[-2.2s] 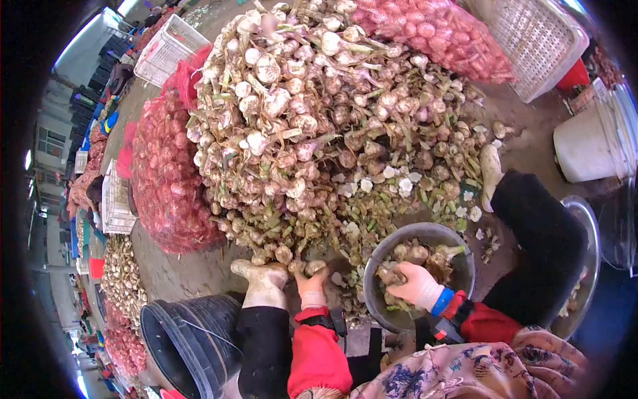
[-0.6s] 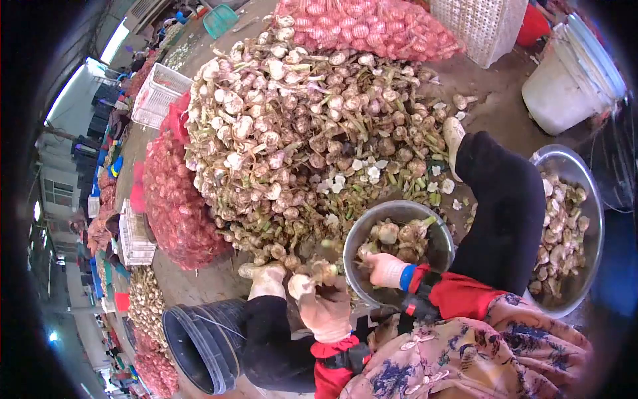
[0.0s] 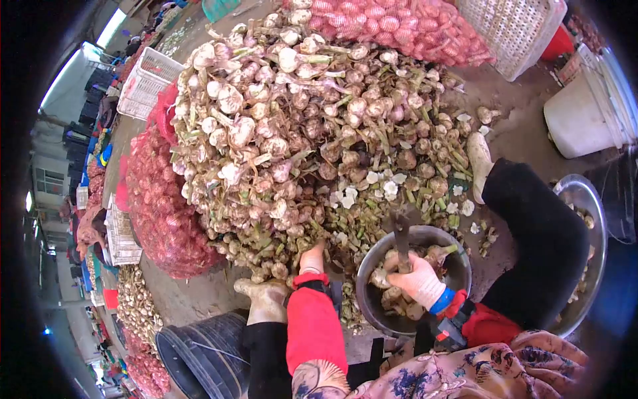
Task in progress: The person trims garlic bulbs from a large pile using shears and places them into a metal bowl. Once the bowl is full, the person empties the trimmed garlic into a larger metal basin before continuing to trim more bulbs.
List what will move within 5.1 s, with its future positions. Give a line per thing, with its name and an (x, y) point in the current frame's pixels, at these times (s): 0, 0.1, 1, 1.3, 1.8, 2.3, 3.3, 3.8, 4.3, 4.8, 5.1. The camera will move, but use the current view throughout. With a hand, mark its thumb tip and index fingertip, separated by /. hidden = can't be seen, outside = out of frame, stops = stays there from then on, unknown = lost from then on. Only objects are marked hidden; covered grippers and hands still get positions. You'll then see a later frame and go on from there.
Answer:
wide-bladed trimming knife: (402, 239) (393, 243) (343, 357) (353, 353) (355, 324) (406, 241) (339, 338) (373, 271) (365, 312) (396, 247) (387, 246)
garlic bulb: hidden hidden (333, 339) (347, 348) (305, 352) (358, 317) hidden hidden hidden hidden hidden
garlic bulb: hidden hidden hidden hidden hidden hidden (332, 327) (346, 369) (322, 356) hidden hidden
left hand: (323, 251)/(320, 247) (334, 259)/(329, 252) (340, 345)/(330, 327) (363, 355)/(344, 340) (312, 357)/(305, 334) (365, 311)/(353, 298) (351, 340)/(319, 313) (369, 370)/(330, 351) (329, 364)/(324, 337) (314, 258)/(309, 254) (321, 244)/(300, 244)
right hand: (388, 277)/(389, 269) (384, 279)/(384, 270) (383, 343)/(368, 336) (387, 332)/(379, 324) (375, 334)/(368, 322) (392, 275)/(393, 262) (374, 330)/(363, 322) (391, 295)/(387, 287) (383, 321)/(375, 311) (383, 288)/(381, 277) (377, 282)/(376, 274)

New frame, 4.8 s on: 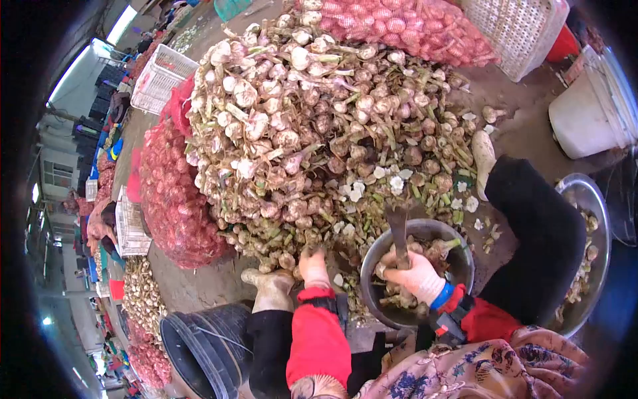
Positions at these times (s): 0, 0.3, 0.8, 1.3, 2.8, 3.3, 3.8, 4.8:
wide-bladed trimming knife: (399, 234) (391, 235) (382, 250) (389, 243) (367, 313) (413, 241) (392, 244) (343, 351)
garlic bulb: hidden hidden (343, 233) (340, 229) (315, 338) (379, 298) hidden hidden
garlic bulb: hidden hidden hidden hidden hidden hidden (298, 207) (335, 339)
left hand: (320, 248)/(316, 244) (328, 236)/(308, 235) (353, 238)/(324, 235) (351, 236)/(335, 227) (324, 347)/(315, 320) (378, 304)/(371, 290) (312, 209)/(289, 203) (349, 346)/(347, 339)
right hand: (386, 274)/(384, 264) (380, 269)/(379, 262) (380, 287)/(380, 273) (381, 276)/(382, 267) (380, 327)/(373, 314) (397, 271)/(399, 261) (385, 276)/(385, 267) (381, 339)/(365, 330)

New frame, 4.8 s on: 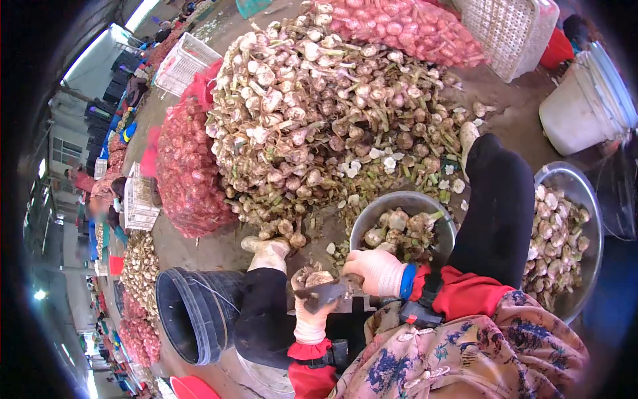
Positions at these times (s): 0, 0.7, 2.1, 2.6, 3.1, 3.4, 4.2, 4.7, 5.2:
wide-bladed trimming knife: (325, 292) (362, 223) (391, 185) (329, 272) (342, 284) (389, 223) (371, 221) (386, 192) (374, 200)
garlic bulb: hidden hidden hidden (325, 257) (335, 271) (322, 302) (311, 256) hidden hidden
left hand: (332, 294)/(329, 275) (339, 294)/(308, 267) (325, 181)/(326, 178) (338, 270)/(319, 245) (349, 283)/(332, 264) (336, 298)/(309, 276) (322, 256)/(321, 242) (317, 194)/(305, 182) (352, 235)/(349, 223)
right hand: (361, 283)/(348, 273) (372, 237)/(372, 230) (374, 215)/(374, 206) (365, 266)/(356, 258) (368, 271)/(362, 264) (379, 244)/(378, 235) (372, 242)/(373, 232) (371, 219)/(371, 210) (357, 225)/(355, 214)

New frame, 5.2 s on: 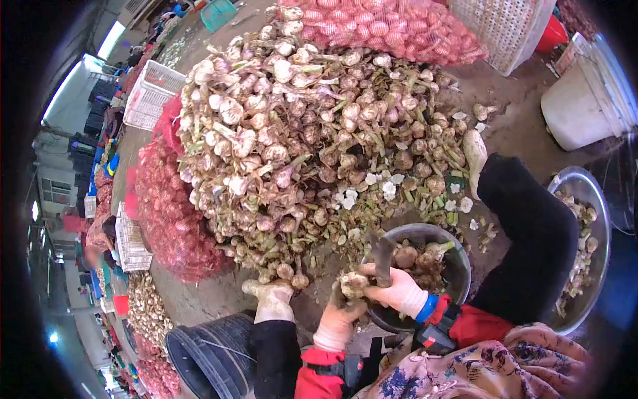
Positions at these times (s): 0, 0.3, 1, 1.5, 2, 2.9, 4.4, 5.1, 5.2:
wide-bladed trimming knife: (382, 259) (362, 284) (350, 355) (381, 298) (379, 298) (387, 238) (353, 342) (363, 318) (354, 329)
garlic bulb: (353, 285) (347, 331) (348, 343) (328, 352) (321, 332) hidden hidden hidden hidden
garlic bulb: hidden hidden hidden hidden hidden hidden (349, 324) (316, 347) (320, 349)
left hand: (362, 300)/(355, 282) (372, 333)/(336, 313) (364, 351)/(345, 333) (349, 359)/(321, 339) (335, 336)/(323, 319) (320, 261)/(317, 247) (373, 335)/(340, 315) (336, 349)/(311, 333) (334, 355)/(314, 334)
right hand: (366, 293)/(362, 276) (365, 331)/(353, 316) (384, 335)/(376, 330) (383, 312)/(379, 302) (381, 308)/(381, 297) (373, 274)/(373, 264) (390, 329)/(377, 321) (381, 326)/(375, 315) (377, 334)/(370, 324)

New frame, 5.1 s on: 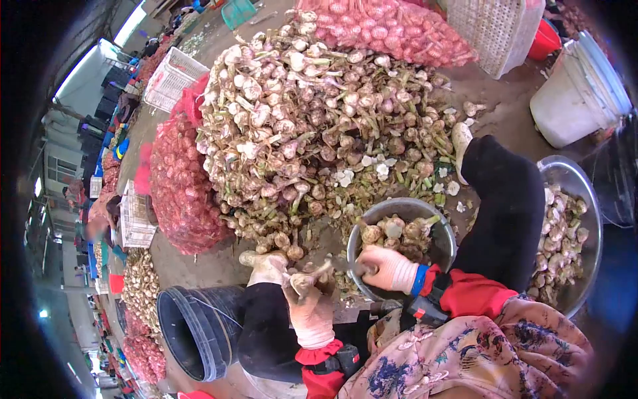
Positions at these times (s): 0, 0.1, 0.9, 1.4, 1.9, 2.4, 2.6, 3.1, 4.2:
wide-bladed trimming knife: (349, 265) (339, 274) (391, 198) (392, 188) (404, 191) (391, 187) (381, 203) (333, 309) (371, 255)
garlic bulb: hidden hidden hidden (330, 192) (335, 194) (340, 197) (326, 233) (334, 290) (322, 271)
left hand: (320, 286)/(299, 271) (317, 286)/(301, 269) (300, 211)/(297, 209) (329, 220)/(326, 213) (331, 206)/(330, 195) (341, 206)/(333, 196) (329, 238)/(333, 229) (344, 299)/(326, 277) (346, 276)/(341, 262)
right hand: (365, 275)/(360, 263) (361, 281)/(354, 269) (372, 225)/(373, 214) (367, 214)/(371, 201) (380, 215)/(379, 205) (371, 215)/(369, 208) (366, 234)/(363, 224) (372, 294)/(361, 286) (377, 265)/(372, 255)

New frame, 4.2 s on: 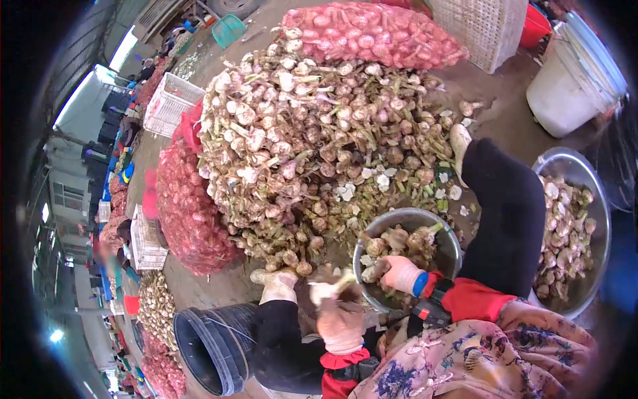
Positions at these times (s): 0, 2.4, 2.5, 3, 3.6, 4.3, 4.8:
wide-bladed trimming knife: (375, 269) (375, 210) (365, 220) (367, 220) (369, 215) (339, 307) (360, 289)
garlic bulb: hidden hidden hidden hidden hidden (335, 289) (340, 311)
left hand: (348, 294)/(342, 281) (288, 231)/(294, 229) (296, 207)/(305, 211) (295, 228)/(303, 226) (308, 216)/(310, 213) (341, 295)/(327, 277) (363, 319)/(329, 297)
right hand: (381, 279)/(376, 269) (364, 246)/(365, 240) (359, 251)/(360, 249) (361, 255)/(363, 250) (361, 247)/(361, 243) (374, 293)/(363, 287) (387, 285)/(384, 279)

